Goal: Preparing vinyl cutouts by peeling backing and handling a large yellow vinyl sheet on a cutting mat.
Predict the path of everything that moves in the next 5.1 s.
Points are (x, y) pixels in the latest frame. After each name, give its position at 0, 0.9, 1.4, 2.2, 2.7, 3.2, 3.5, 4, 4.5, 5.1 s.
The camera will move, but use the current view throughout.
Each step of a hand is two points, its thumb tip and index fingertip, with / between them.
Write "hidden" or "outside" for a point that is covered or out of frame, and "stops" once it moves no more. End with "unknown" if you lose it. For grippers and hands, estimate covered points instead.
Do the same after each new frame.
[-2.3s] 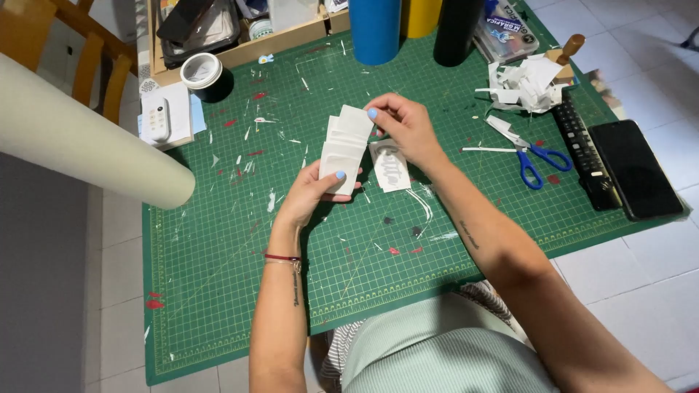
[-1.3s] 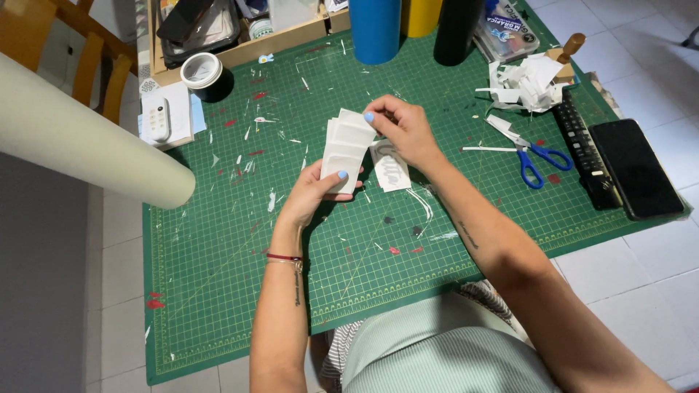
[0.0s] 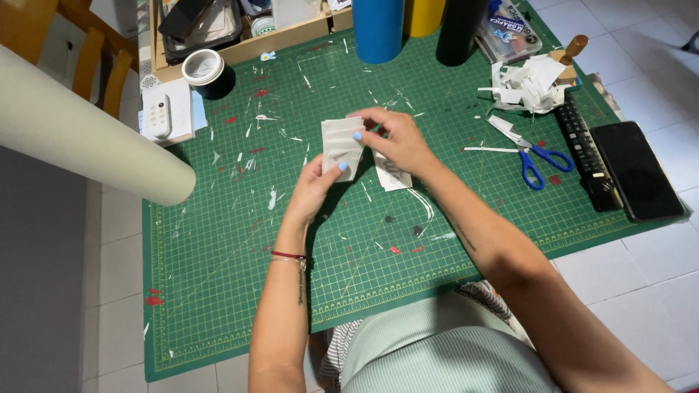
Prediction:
stack of white vinyl cutouts: (342, 147) (329, 147) (348, 153) (330, 143) (321, 142) (319, 148) (321, 145) (319, 151) (325, 155) (328, 157)
left hand: (345, 163)/(344, 150) (338, 167)/(325, 138) (354, 167)/(351, 155) (342, 160)/(338, 147) (340, 156)/(331, 142) (302, 146)/(313, 156) (338, 157)/(345, 137) (327, 150)/(336, 142) (334, 152)/(341, 146) (336, 153)/(344, 146)
right hand: (353, 135)/(347, 116) (346, 165)/(340, 147) (341, 153)/(339, 143) (341, 153)/(337, 129) (336, 161)/(344, 174) (331, 169)/(342, 182) (335, 166)/(344, 177) (392, 147)/(383, 127) (392, 176)/(390, 144) (392, 172)/(388, 150)

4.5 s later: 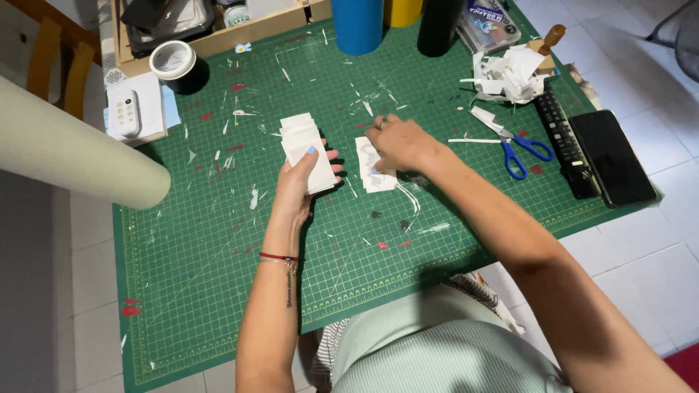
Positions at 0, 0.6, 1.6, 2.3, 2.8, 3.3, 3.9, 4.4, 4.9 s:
stack of white vinyl cutouts: (307, 153) (310, 154) (329, 150) (341, 159) (337, 151) (357, 143) (364, 155) stops
white cutouts with grey script lettering: (375, 164) (375, 167) (331, 157) (341, 167) (339, 157) (358, 148) (364, 155) stops
left hand: (316, 149)/(323, 143) (318, 150)/(327, 143) (350, 170)/(344, 156) (369, 173)/(364, 167) (354, 165)/(355, 162) (358, 184)/(361, 184) (309, 152)/(319, 145) (302, 145)/(316, 141) (250, 125)/(280, 120)
right hand: (376, 171)/(372, 139) (376, 168)/(371, 145) (323, 161)/(319, 132) (340, 138)/(349, 154) (338, 134)/(340, 133) (354, 133)/(352, 125) (328, 94)/(326, 57) outside outside

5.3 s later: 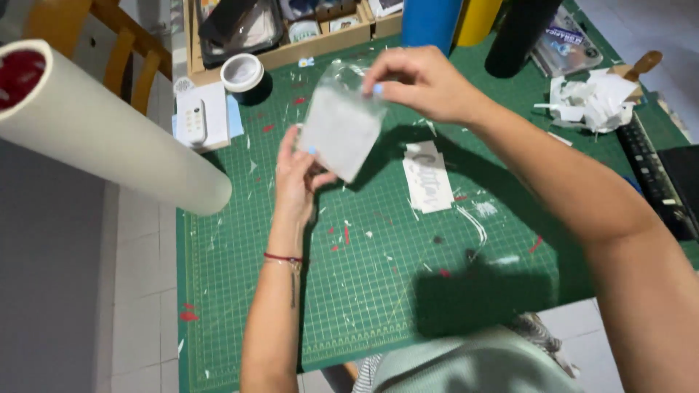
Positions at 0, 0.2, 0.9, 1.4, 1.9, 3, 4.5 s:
pack of clear plastic bags: (342, 126) (339, 140) (333, 149) (331, 149) (332, 151) (337, 151) (337, 144)
left hand: (315, 153)/(296, 129) (306, 150)/(287, 129) (296, 153)/(295, 143) (291, 155)/(290, 146) (291, 152)/(290, 142) (297, 151)/(297, 140) (302, 154)/(296, 144)
right hand: (374, 91)/(363, 93) (407, 118)/(390, 122) (378, 135)/(378, 128) (387, 104)/(383, 111) (374, 128)/(363, 129) (361, 138)/(355, 134) (368, 104)/(362, 109)

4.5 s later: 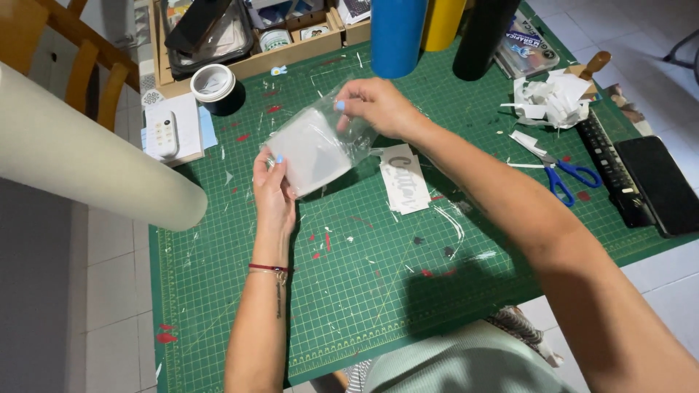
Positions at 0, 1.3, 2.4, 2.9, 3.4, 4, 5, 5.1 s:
pack of clear plastic bags: (312, 150) (279, 156) (291, 50) (294, 48) stops
single clear plastic bag: hidden (361, 63) (357, 125) (362, 126) (362, 125) (359, 131) stops
left hand: (279, 161)/(272, 151) (258, 159)/(240, 156) (283, 34)/(264, 31) (276, 32)/(242, 28) (321, 65)/(306, 43) (198, 88)/(203, 83) (202, 83)/(199, 86) (198, 84)/(196, 88)
right hand: (340, 109)/(335, 114) outside (403, 103)/(395, 101) (401, 105)/(393, 103) (400, 107)/(391, 104) stops

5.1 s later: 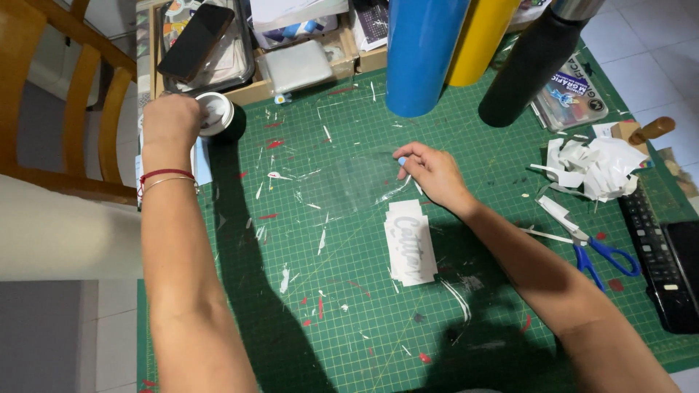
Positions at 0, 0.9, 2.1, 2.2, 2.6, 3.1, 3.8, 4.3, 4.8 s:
single clear plastic bag: (353, 183) (352, 184) (362, 203) (352, 224) (359, 309) (302, 327) stops
purple printed card: hidden hidden (340, 340) (329, 384) (371, 392) outside outside outside outside
left hand: (189, 112)/(187, 115) (194, 120)/(196, 122) (292, 211)/(299, 207) (280, 221)/(287, 216) (328, 237)/(334, 232) (352, 241)/(357, 240) (355, 243)/(360, 246) (354, 242)/(358, 231) (355, 244)/(358, 231)
right hand: (403, 162)/(394, 158) (403, 163)/(394, 158) (400, 168)/(390, 164) (395, 183)/(382, 177) (394, 271)/(378, 246) (381, 244)/(383, 224) (378, 254)/(375, 237) (367, 261)/(362, 242) (368, 263)/(365, 245)

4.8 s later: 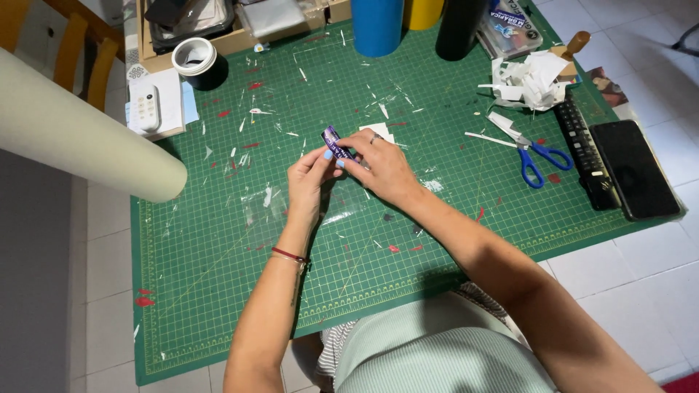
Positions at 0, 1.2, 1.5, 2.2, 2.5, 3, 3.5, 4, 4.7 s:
stack of white vinyl cutouts: (378, 131) (378, 131) (378, 131) (396, 160) (412, 157) (403, 168) (438, 144) (464, 149) (496, 194)
white cutouts with grey script lettering: (383, 134) (383, 134) (383, 134) (392, 159) (404, 156) (393, 163) (426, 141) (443, 146) (453, 186)
single clear plastic bag: (280, 205) (280, 205) (280, 205) (280, 205) (280, 205) (280, 205) (300, 205) (363, 171) hidden
purple printed card: (335, 144) (411, 109) (421, 117) stops
left hand: (331, 152)/(333, 143) (357, 170)/(356, 152) (389, 200)/(365, 146) (383, 198)/(355, 149) (385, 194)/(357, 145) (361, 170)/(363, 159) (361, 195)/(321, 184) (353, 179)/(354, 170) (382, 196)/(358, 175)
right hand: (341, 162)/(338, 144) (409, 121)/(408, 110) (377, 130)/(371, 123) (373, 148)/(372, 137) (386, 144)/(384, 129) (387, 159)/(378, 147) (417, 141)/(414, 139) (405, 144)/(407, 133) (386, 171)/(380, 164)

